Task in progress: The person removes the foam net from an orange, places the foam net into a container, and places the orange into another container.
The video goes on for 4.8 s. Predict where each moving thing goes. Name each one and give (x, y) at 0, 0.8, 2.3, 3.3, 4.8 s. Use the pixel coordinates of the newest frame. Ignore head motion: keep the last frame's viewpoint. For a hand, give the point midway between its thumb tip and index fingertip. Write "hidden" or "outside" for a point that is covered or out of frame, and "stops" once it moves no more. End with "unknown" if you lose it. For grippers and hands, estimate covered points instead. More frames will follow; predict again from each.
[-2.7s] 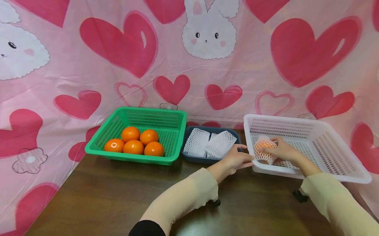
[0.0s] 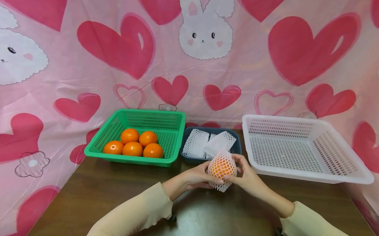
orange: (222, 170) (212, 176) (202, 184) (192, 183) (194, 180)
white foam net sleeve: (222, 170) (213, 175) (205, 177) (198, 173) (209, 136)
left hand: (223, 173) (214, 176) (207, 175) (198, 177) (197, 179)
right hand: (228, 167) (217, 171) (208, 178) (200, 176) (221, 131)

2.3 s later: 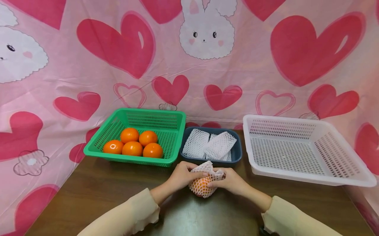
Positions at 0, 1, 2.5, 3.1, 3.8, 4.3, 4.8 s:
orange: (202, 185) (192, 183) (194, 181) (194, 180) (194, 181) (197, 174) (186, 159)
white foam net sleeve: (204, 178) (198, 173) (210, 136) (206, 141) stops
left hand: (207, 176) (198, 177) (197, 180) (197, 179) (196, 179) (200, 170) (187, 152)
right hand: (208, 179) (199, 177) (222, 131) (212, 140) (207, 151) (205, 144) (201, 143)

